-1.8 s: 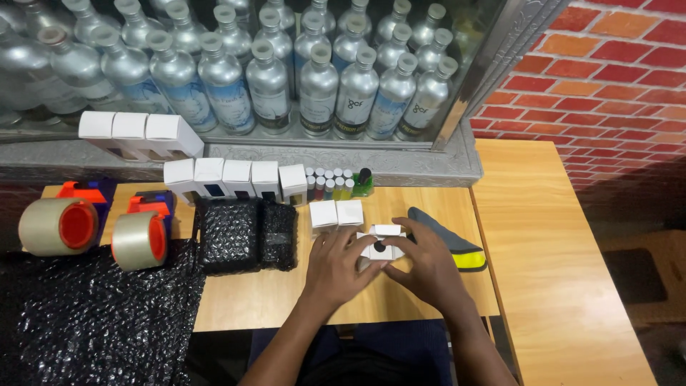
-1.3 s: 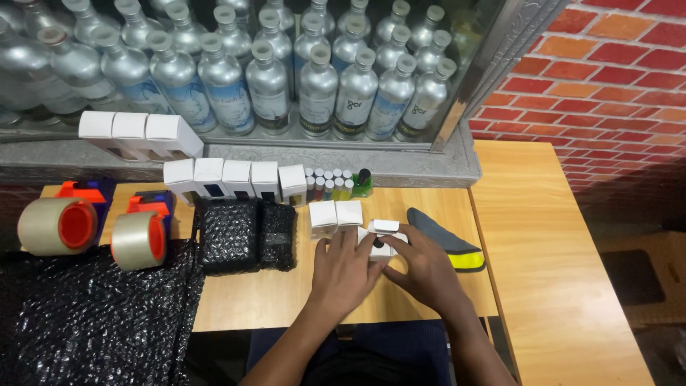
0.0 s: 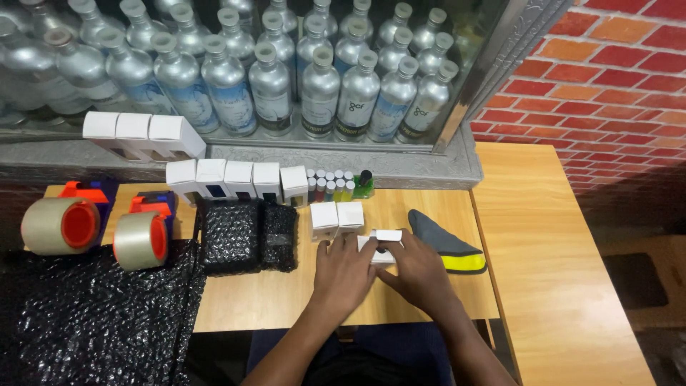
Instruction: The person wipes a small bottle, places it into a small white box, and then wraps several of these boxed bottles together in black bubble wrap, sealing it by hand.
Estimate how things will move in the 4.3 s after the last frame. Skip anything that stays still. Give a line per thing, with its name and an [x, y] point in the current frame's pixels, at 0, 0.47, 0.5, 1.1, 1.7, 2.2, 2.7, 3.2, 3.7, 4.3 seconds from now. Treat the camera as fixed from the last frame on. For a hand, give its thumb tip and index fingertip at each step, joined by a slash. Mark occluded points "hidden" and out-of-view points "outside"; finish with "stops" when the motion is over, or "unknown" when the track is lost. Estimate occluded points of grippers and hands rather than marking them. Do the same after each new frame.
left hand: [374, 267]/[374, 242] [378, 267]/[377, 250] [378, 268]/[376, 254] [378, 260]/[371, 261] [375, 265]/[374, 261] [374, 265]/[371, 263] [370, 262]/[369, 260] [371, 261]/[369, 260] [371, 259]/[370, 255] [373, 256]/[374, 229]
right hand: [376, 270]/[383, 249] [384, 271]/[384, 243] [385, 271]/[384, 244] [384, 261]/[383, 257] [382, 264]/[377, 250] [380, 264]/[378, 247] [381, 262]/[380, 243] [383, 262]/[379, 244] [381, 254]/[381, 245] [385, 253]/[386, 248]

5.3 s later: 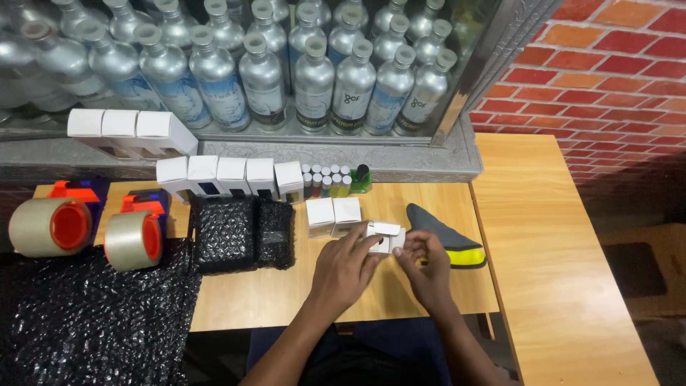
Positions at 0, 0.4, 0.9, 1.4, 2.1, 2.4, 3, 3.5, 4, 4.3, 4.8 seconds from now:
small white box with red bottle: [384, 238] [380, 239] [377, 239] [378, 238] [379, 238] [379, 237] [376, 219] [369, 219] [375, 201] [377, 203] [377, 195]
small white box with yellow bottle: [346, 216] [346, 216] [346, 216] [346, 216] [346, 216] [346, 216] [346, 216] [347, 215] [352, 202] stops
small white box with green bottle: [320, 216] [320, 216] [320, 216] [320, 216] [320, 216] [320, 216] [322, 214] [322, 214] [327, 201] [327, 201] [328, 195]
left hand: [378, 257]/[382, 234] [380, 260]/[384, 235] [378, 256]/[371, 235] [376, 252]/[368, 239] [372, 253]/[373, 249] [371, 252]/[372, 249] [345, 234]/[332, 217] [346, 229]/[325, 204] [345, 220]/[338, 193] [350, 227]/[319, 192] [347, 222]/[327, 189]
right hand: [395, 249]/[408, 236] [381, 258]/[385, 241] [387, 240]/[382, 234] [386, 245]/[382, 238] [382, 251]/[378, 246] [378, 255]/[377, 244] [373, 234]/[380, 215] [352, 236]/[351, 198] [358, 212]/[355, 185] [372, 226]/[379, 173] [370, 211]/[380, 170]

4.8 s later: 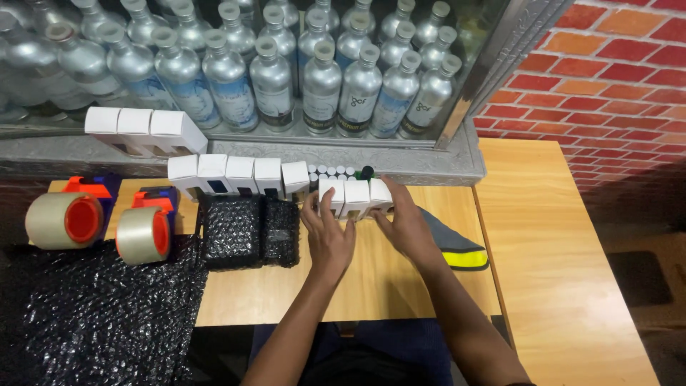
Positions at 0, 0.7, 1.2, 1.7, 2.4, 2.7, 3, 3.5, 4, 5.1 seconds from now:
black bubble wrap sheet: [102, 315] [102, 315] [102, 315] [102, 315] [102, 315] [72, 348] [70, 348] [51, 354] [136, 313] [308, 276]
left hand: [350, 223]/[331, 190] [347, 219]/[333, 185] [344, 219]/[339, 199] [204, 235]/[197, 229] [160, 276]/[127, 274] [149, 281]/[142, 276] [131, 272]/[124, 270] [88, 272]/[83, 275] [240, 278]/[236, 278] [385, 306]/[366, 248]
right hand: [373, 213]/[383, 173] [369, 213]/[379, 173] [367, 211]/[375, 182] [353, 218]/[355, 198] [317, 231]/[318, 216] [316, 233]/[316, 218] [320, 233]/[316, 218] [306, 239]/[303, 225] [311, 306]/[279, 253] [490, 239]/[440, 236]

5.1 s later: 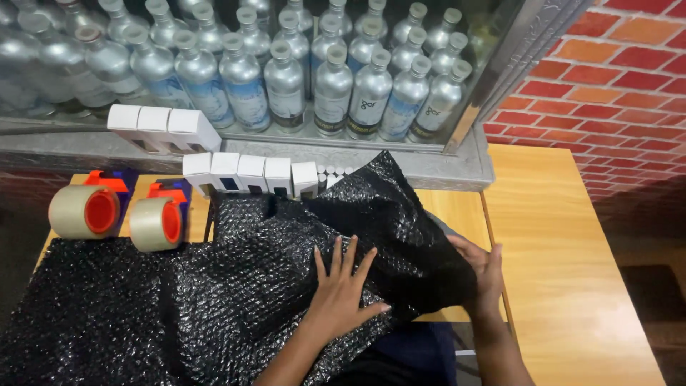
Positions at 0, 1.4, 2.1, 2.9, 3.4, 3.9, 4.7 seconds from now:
small white box with red bottle: [388, 196] [388, 196] [388, 196] [388, 196] [388, 194] [411, 202] [388, 262]
black bubble wrap sheet: [316, 273] [357, 293] [365, 295] stops
grey and yellow cloth: [447, 228] [441, 198] stops
left hand: [391, 306]/[374, 248] [427, 345]/[432, 297] [440, 321]/[442, 277] [371, 277]/[371, 245] [376, 285]/[373, 258] [373, 280]/[372, 246] [376, 284]/[371, 238]
right hand: [499, 243]/[449, 239] [453, 208]/[450, 193] [432, 209]/[434, 194] [399, 246]/[394, 234] [379, 211]/[401, 176] [411, 209]/[426, 175] [386, 257]/[394, 226]

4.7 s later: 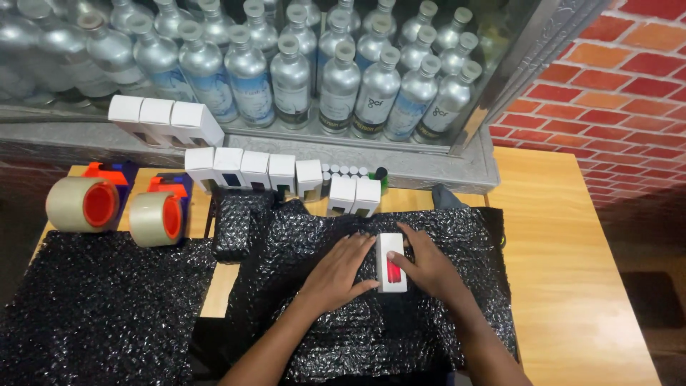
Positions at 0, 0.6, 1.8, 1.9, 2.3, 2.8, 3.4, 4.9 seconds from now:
small white box with red bottle: [391, 263] [392, 264] [392, 264] [392, 264] [395, 260] [400, 250] [392, 257] [394, 256]
small white box with yellow bottle: [367, 197] [367, 195] [361, 258] [360, 260] [364, 256] stops
small white box with green bottle: [341, 195] [341, 195] [341, 195] [341, 195] [341, 195] [341, 195] [341, 195] [378, 183]
left hand: [379, 285]/[375, 238] [374, 273]/[372, 254] [358, 263]/[343, 226] [357, 265]/[342, 228] [361, 252]/[348, 223] [368, 266]/[353, 229] [370, 288]/[359, 241] [370, 290]/[354, 243]
right hand: [389, 258]/[398, 226] [364, 220]/[366, 177] [365, 255]/[360, 221] [368, 250]/[365, 222] [396, 300]/[380, 235] [390, 284]/[387, 221] [387, 292]/[381, 226] [383, 196]/[392, 157]

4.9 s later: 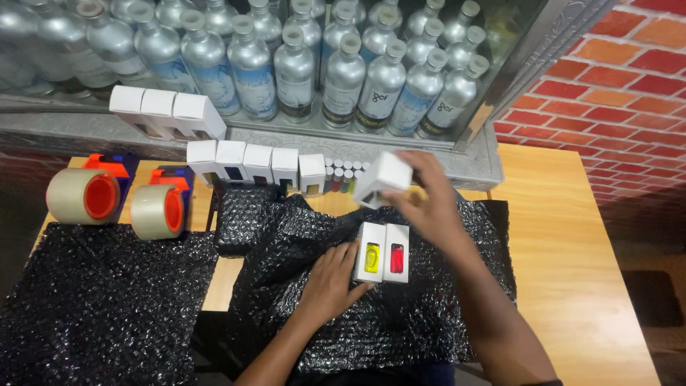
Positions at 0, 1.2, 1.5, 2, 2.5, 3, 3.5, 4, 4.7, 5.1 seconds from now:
small white box with red bottle: [397, 253] [397, 253] [398, 251] [393, 256] [395, 264] [391, 267] stops
small white box with green bottle: [383, 180] [420, 248] [418, 245] [420, 247] [418, 259] [413, 259] stops
left hand: [372, 287]/[357, 240] [369, 289]/[363, 240] [363, 268]/[350, 232] [349, 258]/[346, 229] [377, 307]/[362, 237] [369, 300]/[361, 241] [375, 295]/[354, 234] [398, 304]/[384, 245] [393, 303]/[402, 264] [394, 302]/[402, 248]
right hand: [388, 193]/[397, 154] [421, 240]/[427, 215] [378, 282]/[394, 214] [365, 291]/[356, 244] [402, 302]/[393, 228] [387, 301]/[381, 244] [446, 251]/[427, 216] [424, 247]/[412, 221] [423, 238]/[410, 221] [417, 244]/[407, 228]

